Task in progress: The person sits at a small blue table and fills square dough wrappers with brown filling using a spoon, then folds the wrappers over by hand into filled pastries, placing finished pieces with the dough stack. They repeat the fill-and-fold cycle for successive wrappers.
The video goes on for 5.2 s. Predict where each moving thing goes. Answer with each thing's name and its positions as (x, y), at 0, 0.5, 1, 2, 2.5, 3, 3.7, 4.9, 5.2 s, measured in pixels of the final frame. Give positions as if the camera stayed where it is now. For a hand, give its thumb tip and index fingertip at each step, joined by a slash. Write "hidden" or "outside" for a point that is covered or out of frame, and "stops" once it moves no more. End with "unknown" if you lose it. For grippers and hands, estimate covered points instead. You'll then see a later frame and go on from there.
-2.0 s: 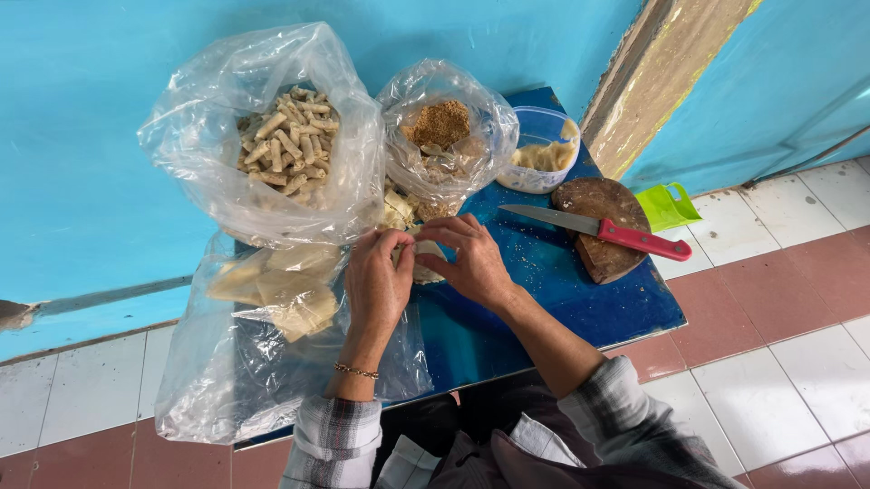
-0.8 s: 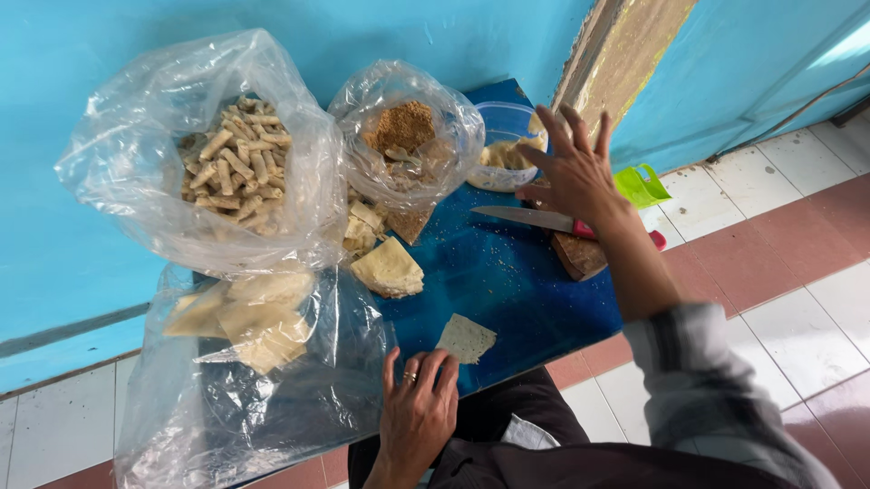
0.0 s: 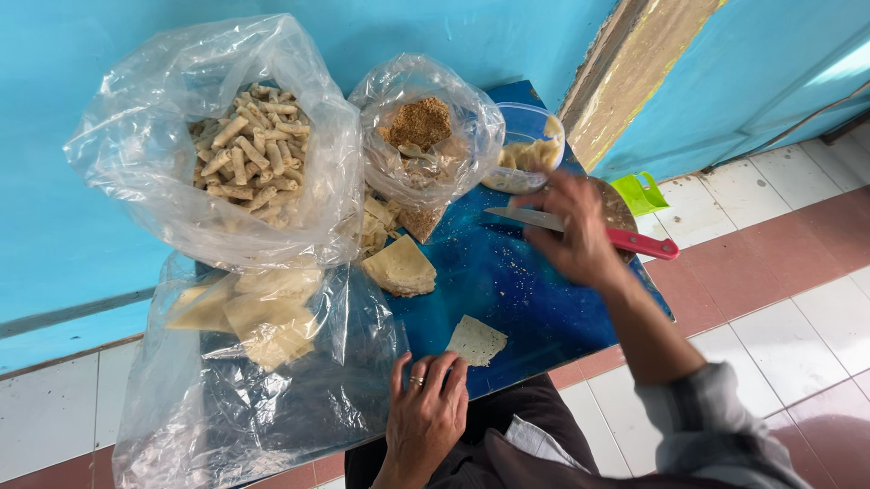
small pale plastic spoon: (411, 151) (411, 151) (411, 151) (411, 151) (411, 151) (411, 151) hidden (424, 129) (433, 148)
left hand: (463, 382)/(462, 361) (467, 384)/(463, 363) (469, 385)/(465, 362) (468, 383)/(463, 361) (471, 383)/(467, 361) (466, 379)/(463, 355) (474, 382)/(468, 361) (452, 360)/(443, 358) (457, 356)/(438, 347)
right hand: (528, 233)/(519, 207) (499, 337)/(475, 327) (509, 325)/(475, 305) (516, 261)/(507, 228) (510, 199)/(498, 171) (526, 201)/(537, 169) (425, 150)/(439, 149) (445, 133)/(432, 135) (457, 154)/(445, 148)

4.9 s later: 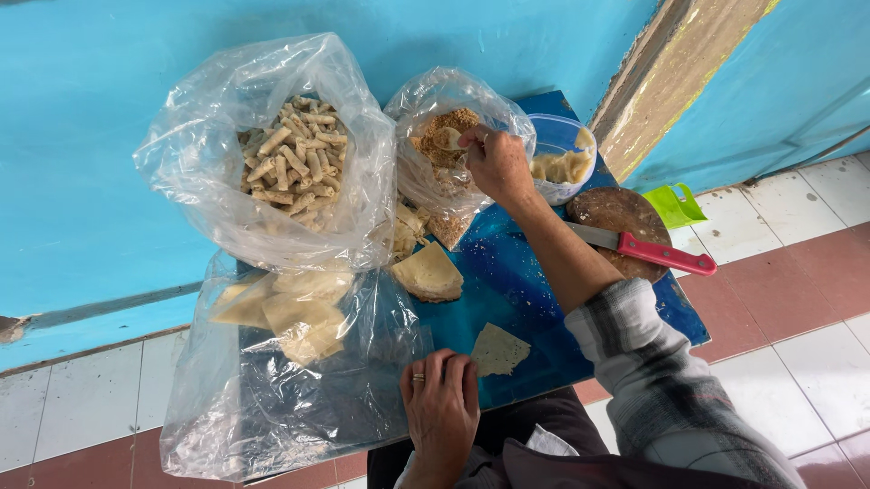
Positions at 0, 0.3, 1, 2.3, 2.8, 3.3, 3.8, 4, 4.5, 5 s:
square dough wrapper: (499, 350) (499, 350) (492, 347) (502, 351) (495, 348) (492, 348) (485, 341) stops
small pale plastic spoon: (454, 139) (463, 157) (499, 343) (453, 139) (445, 156) stops
left hand: (474, 366)/(466, 364) (480, 363)/(460, 352) (484, 367)/(468, 324) (478, 372)/(467, 370) (479, 366)/(466, 363) (484, 364)/(479, 351) (478, 365)/(481, 356) (477, 357)/(477, 350) (481, 347)/(473, 344) (478, 354)/(478, 351)
right hand: (475, 143)/(462, 143) (486, 163)/(474, 157) (539, 355)/(516, 337) (462, 148)/(454, 138) (524, 350)/(531, 335) (511, 353)/(516, 339) (501, 383)/(493, 356) (492, 355)/(489, 348) (498, 366)/(496, 347) (490, 354)/(493, 343)

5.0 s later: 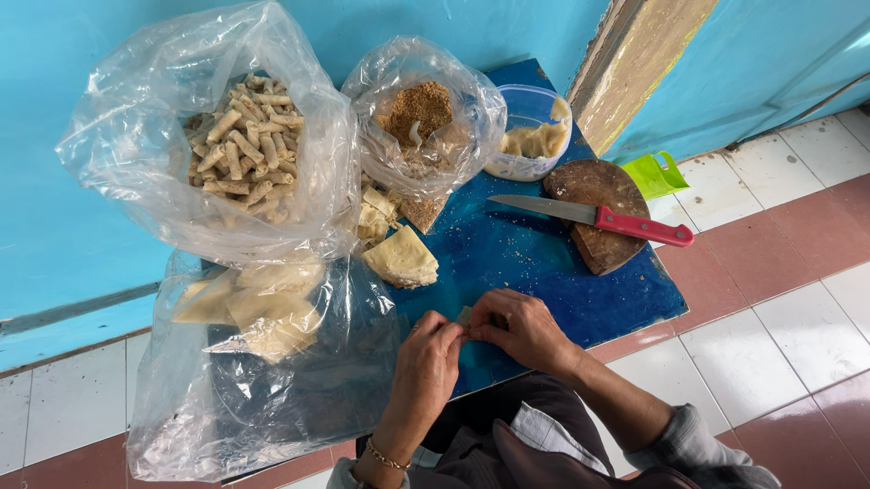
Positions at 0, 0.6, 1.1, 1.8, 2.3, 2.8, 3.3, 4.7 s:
square dough wrapper: (465, 319) (466, 319) (469, 317) (465, 315) (462, 292) (459, 258) hidden hidden
square dough wrapper: hidden hidden hidden hidden hidden hidden (401, 255) (460, 284)
left hand: (462, 336)/(461, 333) (466, 339)/(463, 330) (462, 341)/(461, 324) (463, 325)/(462, 315) (455, 311)/(454, 287) (446, 297)/(447, 286) (423, 297)/(420, 274) (428, 301)/(423, 272)
right hand: (473, 335)/(477, 324) (473, 333)/(477, 325) (475, 333)/(473, 320) (483, 329)/(474, 311) (464, 332)/(465, 269) (470, 268)/(459, 252) (403, 234)/(406, 226) (497, 294)/(482, 285)

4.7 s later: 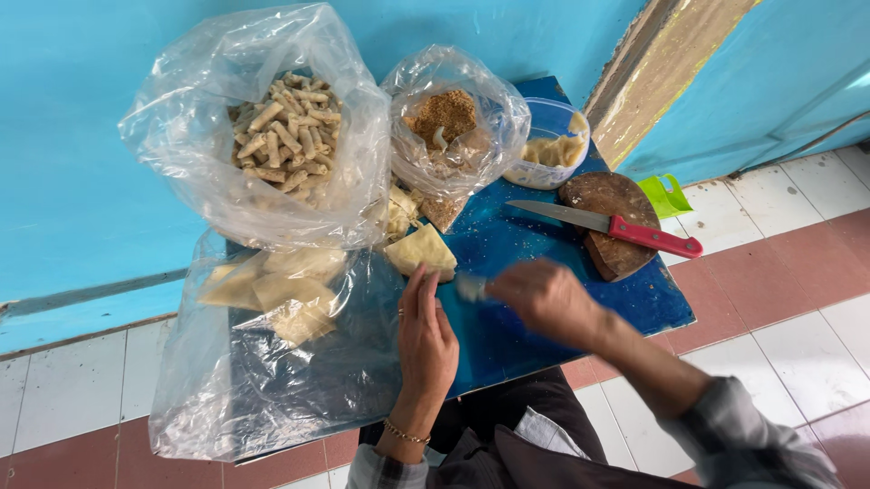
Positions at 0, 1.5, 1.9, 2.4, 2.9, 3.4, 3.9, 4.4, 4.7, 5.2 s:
square dough wrapper: (470, 287) (493, 326) stops
small pale plastic spoon: (440, 139) (440, 139) (440, 139) (440, 139) (440, 139) (440, 137) (448, 133) (464, 131) (467, 136) (509, 301)
left hand: (439, 301)/(437, 272) (470, 364)/(474, 345) (472, 364)/(474, 345) (474, 366)/(476, 347) (476, 366)/(478, 347) (484, 370)/(484, 353) (485, 368)/(485, 352) (481, 363)/(482, 348) (475, 357)/(479, 343) (457, 328)/(460, 309)
right hand: (507, 298)/(493, 288) (565, 252)/(546, 232) (513, 344)/(480, 320) (520, 317)/(484, 303) (545, 204)/(559, 173) (460, 146)/(439, 146) (470, 121)/(466, 119) (492, 125)/(485, 124) (510, 129)/(502, 129) (552, 283)/(540, 284)

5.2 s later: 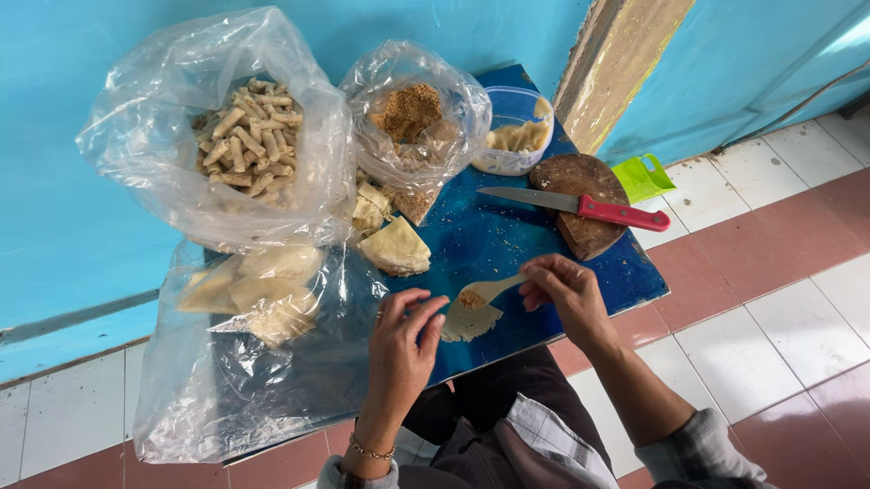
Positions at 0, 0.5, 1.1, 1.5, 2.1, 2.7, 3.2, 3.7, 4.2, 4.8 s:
small pale plastic spoon: (491, 288) (489, 304) (491, 303) (498, 284) (409, 135) stops
left hand: (442, 319)/(443, 300) (462, 337)/(466, 315) (465, 340)/(472, 321) (437, 340)/(441, 326) (446, 340)/(434, 328) (440, 336)/(433, 335) (463, 336)/(460, 322) (460, 340)/(463, 320) (460, 323)/(454, 320) (457, 313)/(452, 304)
right hand: (535, 268)/(523, 270) (525, 292)/(514, 287) (533, 293)/(520, 288) (544, 263)/(532, 262) (447, 148)/(420, 119) (495, 327)/(501, 316) (484, 346)/(484, 324) (481, 343)/(469, 322) (473, 324)/(471, 313) (470, 331)/(467, 319)

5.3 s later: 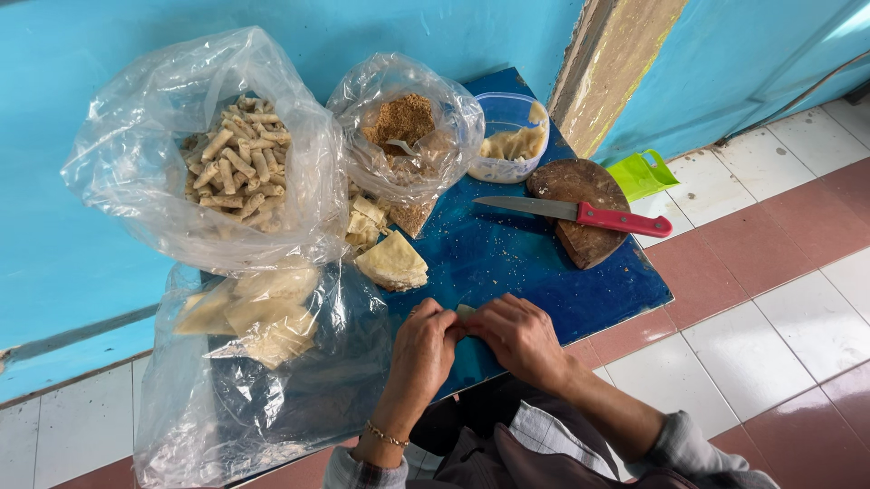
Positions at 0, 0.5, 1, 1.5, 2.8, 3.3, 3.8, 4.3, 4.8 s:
square dough wrapper: (464, 314) (463, 314) (463, 312) (458, 313) (461, 292) (278, 118) hidden hidden hidden
square dough wrapper: hidden hidden hidden hidden hidden (404, 256) (392, 256) (416, 224) (468, 310)
left hand: (460, 329)/(457, 327) (459, 331)/(459, 320) (458, 330)/(458, 312) (458, 324)/(457, 312) (455, 294)/(452, 291) (447, 291)/(447, 286) (393, 292)/(391, 282) (422, 291)/(410, 264) (439, 317)/(438, 295)
right hand: (470, 330)/(470, 322) (468, 327)/(472, 318) (469, 325)/(469, 316) (472, 326)/(470, 315) (466, 302)/(462, 283) (330, 121)/(303, 94) (406, 269)/(406, 260) (423, 212)/(423, 209) (493, 335)/(480, 323)

